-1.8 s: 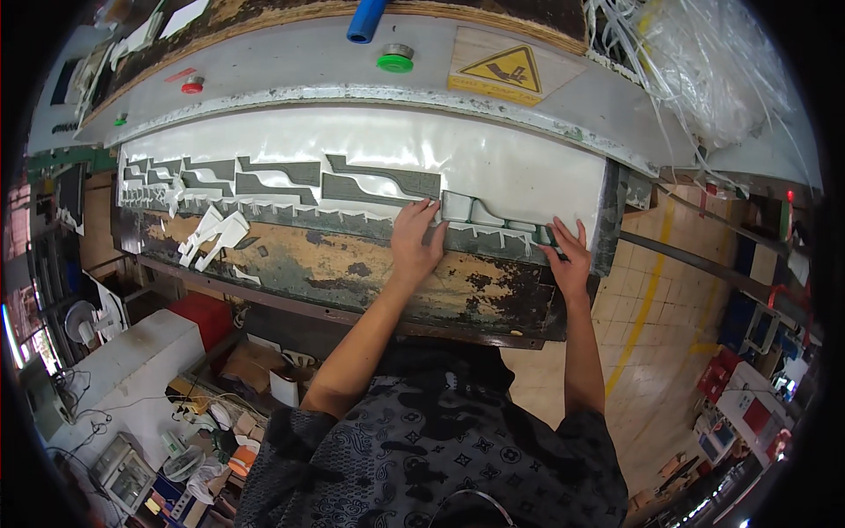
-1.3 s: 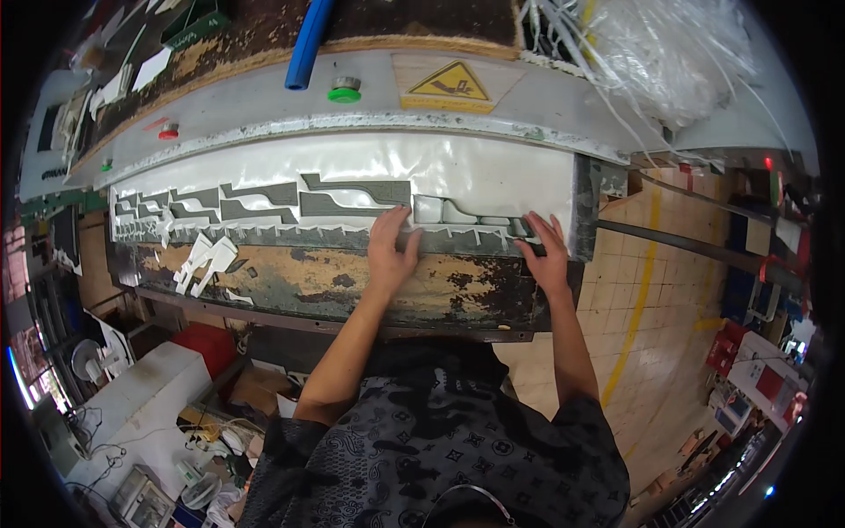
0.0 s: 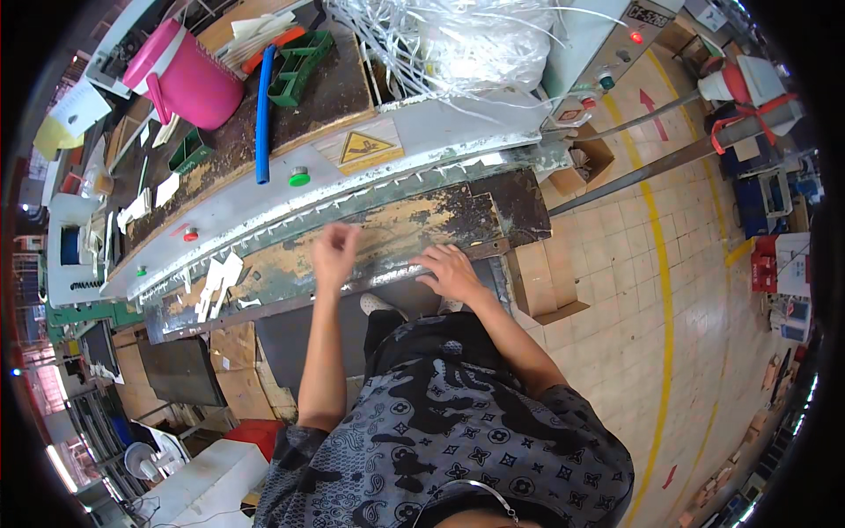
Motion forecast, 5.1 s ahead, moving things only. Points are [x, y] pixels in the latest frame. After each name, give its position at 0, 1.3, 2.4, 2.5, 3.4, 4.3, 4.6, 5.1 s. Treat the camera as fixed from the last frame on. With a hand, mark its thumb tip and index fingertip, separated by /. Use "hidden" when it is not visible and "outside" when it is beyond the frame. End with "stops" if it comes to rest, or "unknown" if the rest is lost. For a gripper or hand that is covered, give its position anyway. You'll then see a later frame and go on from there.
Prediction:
green metal cutting die: hidden [399, 194] [360, 259] [366, 259] [351, 264] stops
left hand: [357, 227]/[350, 235] [436, 187]/[440, 174] [376, 257]/[387, 234] [395, 256]/[400, 227] [403, 233]/[390, 206] stops
right hand: [420, 281]/[414, 264] [474, 179]/[467, 168] [396, 196]/[391, 192] [401, 184]/[396, 180] [392, 180]/[394, 178] [394, 199]/[395, 198] stops

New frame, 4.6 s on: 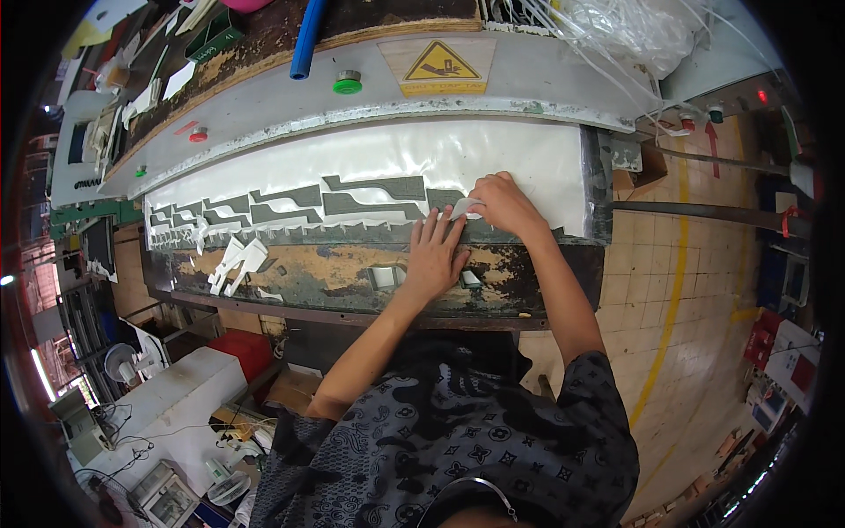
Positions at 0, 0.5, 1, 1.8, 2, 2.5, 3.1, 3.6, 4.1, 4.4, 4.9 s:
green metal cutting die: [401, 277] [401, 277] [401, 277] [401, 277] [401, 277] [401, 277] [401, 277] [423, 276] [351, 273] [344, 275] [280, 262]
white cut piece: [466, 206] [462, 202] [508, 170] [504, 193] [510, 194] [483, 173] [474, 248] [510, 256] [459, 267] [408, 283] [372, 263]
left hand: [466, 252]/[462, 216] [466, 252]/[462, 216] [465, 251]/[461, 216] [499, 212]/[492, 207] [498, 215]/[495, 208] [477, 177]/[474, 178] [457, 277]/[458, 274] [385, 287]/[388, 258] [342, 270]/[309, 241] [333, 258]/[301, 244] [273, 267]/[257, 248]
right hand: [472, 209]/[473, 204] [472, 203]/[471, 199] [499, 168]/[499, 168] [516, 202]/[527, 191] [506, 223]/[513, 216] [501, 229]/[513, 219] [474, 251]/[465, 262] [507, 255]/[491, 244] [455, 262]/[448, 259] [400, 263]/[406, 259] [355, 269]/[372, 254]

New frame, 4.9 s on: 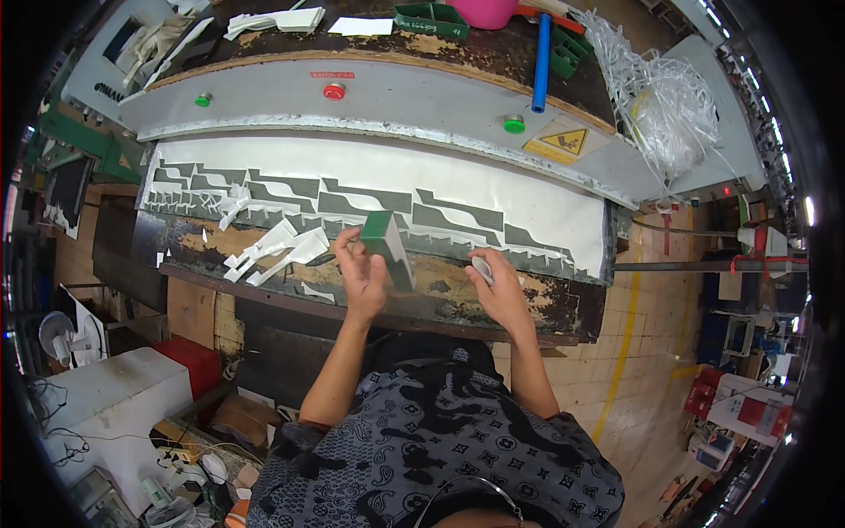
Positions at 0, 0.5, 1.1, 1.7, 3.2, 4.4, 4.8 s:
green metal cutting die: [388, 251] [377, 268] [362, 276] [324, 264] hidden hidden hidden
white cut piece: [482, 269] [472, 267] [422, 259] [356, 249] [453, 255] [408, 265] [416, 264]
left hand: [379, 254]/[356, 231] [355, 262]/[364, 240] [357, 258]/[371, 245] [323, 269]/[347, 258] [407, 256]/[413, 234] [400, 279]/[400, 254] [394, 272]/[398, 267]
right hand: [466, 272]/[480, 262] [458, 269]/[471, 257] [423, 262]/[439, 232] [366, 265]/[376, 229] [473, 253]/[487, 227] [433, 249]/[441, 247] [421, 251]/[454, 221]

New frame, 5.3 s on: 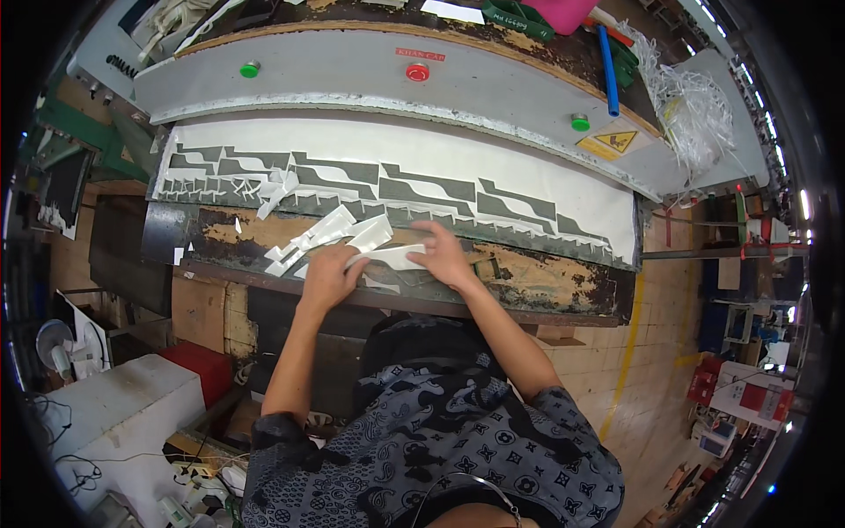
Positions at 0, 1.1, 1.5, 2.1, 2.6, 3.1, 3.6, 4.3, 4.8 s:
green metal cutting die: hidden [557, 205] [602, 218] [600, 215] [604, 213] [589, 215] stops
white cut piece: [391, 256] [464, 235] stops
left hand: [366, 263]/[357, 253] [537, 236]/[528, 232] [564, 217]/[576, 201] [561, 218]/[550, 206] [573, 219]/[573, 210] [555, 216]/[547, 192] [553, 217]/[546, 195] stops
right hand: [410, 256]/[414, 224] [535, 284]/[547, 263] [600, 233]/[612, 216] [604, 243]/[611, 227] [608, 241]/[621, 225] [597, 239]/[602, 236] stops

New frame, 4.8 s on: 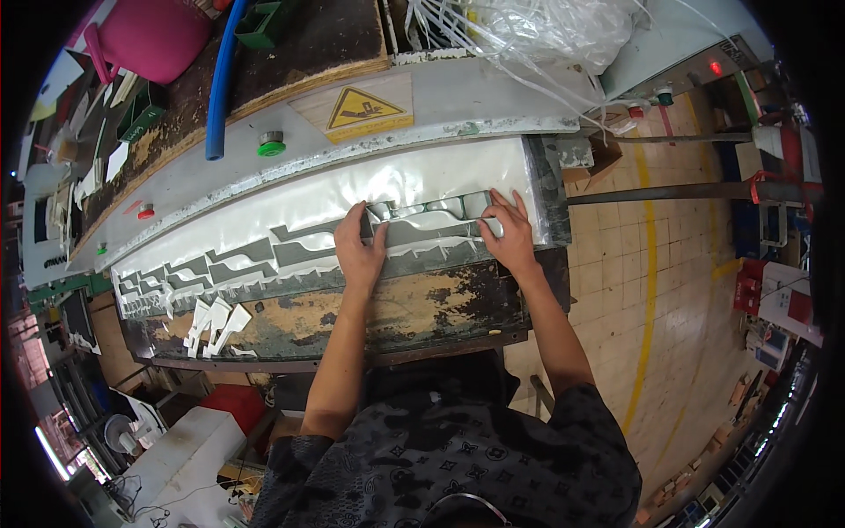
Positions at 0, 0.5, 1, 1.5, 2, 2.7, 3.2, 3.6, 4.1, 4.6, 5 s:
green metal cutting die: [429, 209] [444, 199] [444, 199] [444, 199] [444, 199] [444, 199] [441, 245] [344, 326] [319, 310] [349, 303] [349, 303]
white cut piece: hidden hidden hidden hidden hidden hidden hidden hidden [575, 243] [397, 351] [294, 350]
left hand: [384, 225]/[363, 203] [379, 223]/[353, 200] [296, 166]/[281, 190] [371, 252]/[359, 261] [422, 323]/[411, 311] [462, 238]/[452, 215] [429, 255]/[425, 223] [357, 333]/[339, 314] [351, 324]/[344, 317] [287, 299]/[278, 288] [263, 329]/[257, 316]
right hand: [482, 219]/[488, 215] [480, 242]/[488, 231] [444, 321]/[449, 304] [466, 318]/[474, 302] [477, 320]/[486, 297] [493, 247]/[507, 224] [489, 236]/[498, 211] [411, 329]/[402, 261] [589, 223]/[576, 213] [395, 333]/[392, 314] [278, 341]/[285, 321]

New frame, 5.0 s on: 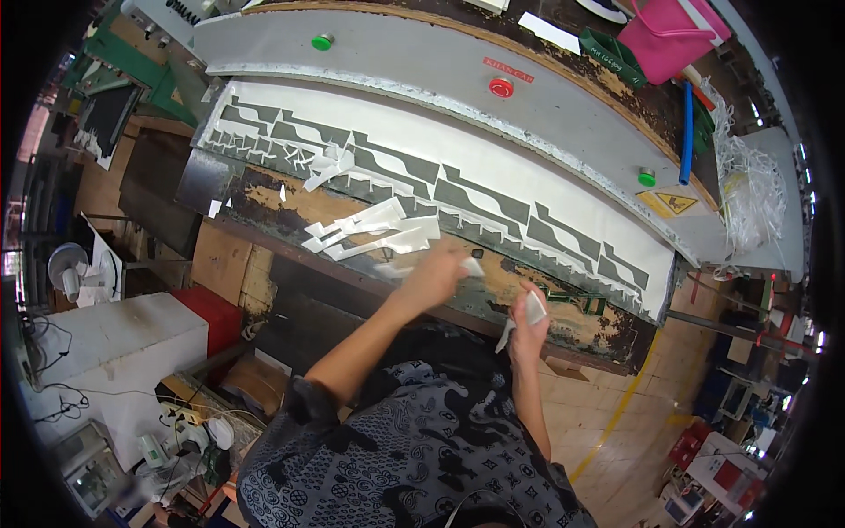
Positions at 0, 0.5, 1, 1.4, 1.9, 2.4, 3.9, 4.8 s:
white cut piece stack: [359, 222] [359, 222] [359, 222] [359, 222] [359, 222] [359, 222] [474, 276] [325, 188]
white cut piece stack: [392, 239] [392, 239] [395, 233] [460, 265] [487, 279] [480, 280] [477, 275] [340, 191]
white cut piece: [462, 267] [512, 287] [511, 308] [510, 295] [486, 280] [476, 280] [484, 273] [316, 186]
white cut piece: [526, 314] [512, 303] [510, 314] [509, 295] [487, 279] [481, 280] [476, 276] [352, 193]
left hand: [466, 276]/[467, 260] [436, 255]/[433, 231] [427, 237]/[426, 219] [455, 271]/[461, 251] [470, 305]/[494, 254] [461, 295]/[476, 239] [463, 304]/[497, 246] [337, 217]/[340, 164]
right hand: [520, 299]/[521, 284] [538, 283]/[532, 263] [520, 293]/[522, 284] [497, 294]/[507, 269] [457, 276]/[472, 245] [469, 265]/[470, 253] [446, 287]/[447, 247] [335, 188]/[350, 170]

